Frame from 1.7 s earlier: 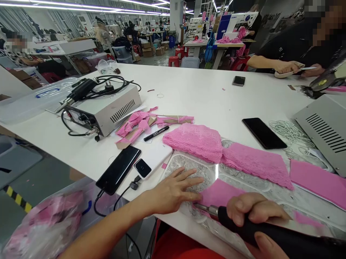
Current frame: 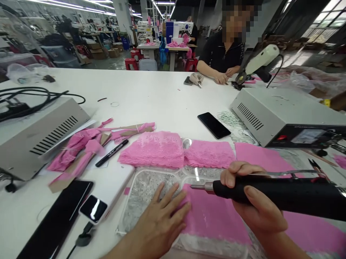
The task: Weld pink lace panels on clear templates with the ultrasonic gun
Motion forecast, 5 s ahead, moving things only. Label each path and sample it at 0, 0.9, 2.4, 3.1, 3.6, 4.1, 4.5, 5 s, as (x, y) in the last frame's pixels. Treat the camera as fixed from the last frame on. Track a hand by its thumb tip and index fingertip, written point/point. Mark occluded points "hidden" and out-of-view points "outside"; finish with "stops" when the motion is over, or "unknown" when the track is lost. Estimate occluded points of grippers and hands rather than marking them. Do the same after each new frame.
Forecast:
black ultrasonic welding gun: (276, 193) (260, 192) outside outside outside outside outside outside
left hand: (181, 217)/(191, 205) (180, 217)/(191, 205) (180, 213)/(191, 203) (178, 224)/(192, 218) (178, 226)/(192, 218) (179, 224)/(193, 219) (178, 224)/(191, 217) (179, 223)/(189, 216)
right hand: (248, 183)/(242, 175) (228, 182)/(227, 179) (319, 193)/(313, 186) outside outside outside outside outside/(337, 218)

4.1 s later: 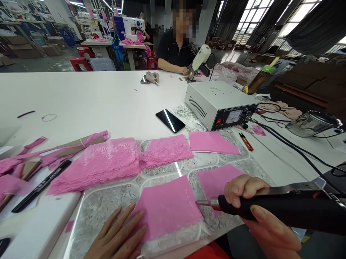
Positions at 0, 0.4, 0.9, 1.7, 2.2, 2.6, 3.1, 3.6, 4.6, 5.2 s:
black ultrasonic welding gun: (281, 206) (272, 195) (263, 191) (225, 178) (212, 179) (199, 181) (173, 193) (167, 196) (132, 246) (136, 247)
left hand: (136, 242)/(150, 229) (135, 241)/(148, 227) (135, 242)/(147, 226) (127, 251)/(138, 232) (127, 257)/(138, 236) outside/(133, 242) outside/(129, 256) outside outside outside
right hand: (257, 206)/(247, 199) (247, 191)/(242, 184) (241, 188)/(237, 184) (206, 176)/(204, 171) (196, 176)/(193, 171) (185, 178)/(184, 175) (158, 191)/(156, 184) (154, 195)/(154, 191) (125, 243)/(129, 233) (123, 249)/(123, 243)

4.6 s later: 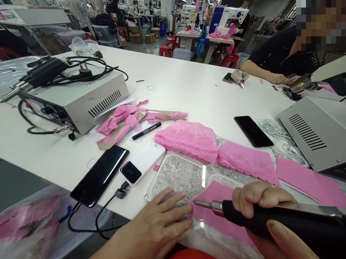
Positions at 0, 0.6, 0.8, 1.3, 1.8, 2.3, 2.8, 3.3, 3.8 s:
black ultrasonic welding gun: (284, 223) (287, 227) outside hidden outside outside outside outside hidden
left hand: (183, 233)/(192, 225) (175, 231)/(193, 223) (175, 222)/(195, 223) (307, 244)/(308, 242) (317, 248)/(318, 237) (318, 250)/(317, 235) (309, 245)/(316, 233) (313, 248)/(315, 232) (289, 233)/(305, 228)
right hand: (277, 216)/(266, 209) (257, 217)/(253, 211) (321, 223)/(307, 205) outside outside outside outside outside outside

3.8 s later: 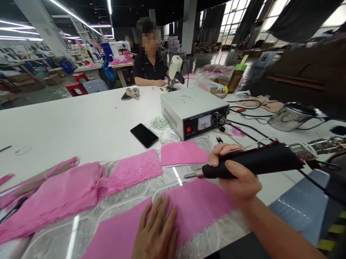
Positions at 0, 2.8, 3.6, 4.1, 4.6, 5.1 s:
black ultrasonic welding gun: (251, 162) (333, 195) (306, 185) (298, 185) stops
right hand: (226, 161)/(224, 157) (291, 185)/(285, 179) (271, 178)/(268, 174) (264, 178)/(261, 174) stops

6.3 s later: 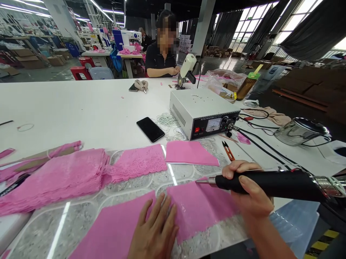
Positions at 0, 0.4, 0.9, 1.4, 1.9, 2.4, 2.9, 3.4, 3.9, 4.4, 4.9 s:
black ultrasonic welding gun: (268, 184) (266, 187) (254, 185) (249, 199) (234, 199) (238, 200) (242, 209) (243, 209) (327, 207) (292, 207) (258, 208)
pink lined lace panel: (203, 206) (203, 206) (203, 206) (203, 206) (203, 206) (203, 206) (203, 206) (203, 206) (209, 201) (203, 205) (176, 210)
left hand: (177, 224)/(178, 207) (178, 225)/(178, 209) (177, 224)/(177, 209) (178, 248)/(181, 234) (180, 254)/(180, 240) (178, 255)/(179, 240) (178, 257)/(180, 242) (177, 256)/(180, 242) (196, 204)/(202, 206) (237, 207)/(232, 201) (157, 203)/(168, 193)
right hand: (241, 176)/(240, 173) (239, 179)/(238, 175) (225, 181)/(224, 177) (228, 197)/(224, 189) (213, 198)/(211, 190) (218, 201)/(215, 193) (222, 210)/(217, 202) (225, 210)/(221, 203) (308, 193)/(305, 187) unknown

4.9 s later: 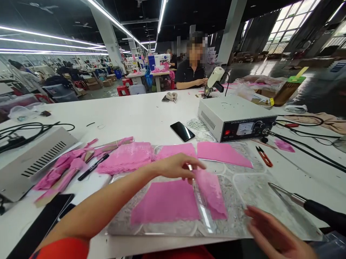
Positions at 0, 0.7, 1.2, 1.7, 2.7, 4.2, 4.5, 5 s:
pink lined lace panel: (168, 202) (168, 202) (179, 210) (175, 184) hidden hidden hidden hidden
pink lined lace panel: (210, 191) (167, 195) (166, 203) (159, 181) hidden hidden hidden hidden
sheer pink lace piece: (176, 150) (176, 150) (176, 150) (176, 150) (169, 156) (170, 202) stops
left hand: (197, 177)/(205, 173) (139, 198)/(143, 202) (133, 230)/(138, 224) (127, 171)/(127, 176) (161, 159)/(162, 155) (159, 167)/(159, 161) stops
right hand: (246, 227)/(245, 210) (197, 211)/(189, 209) unknown

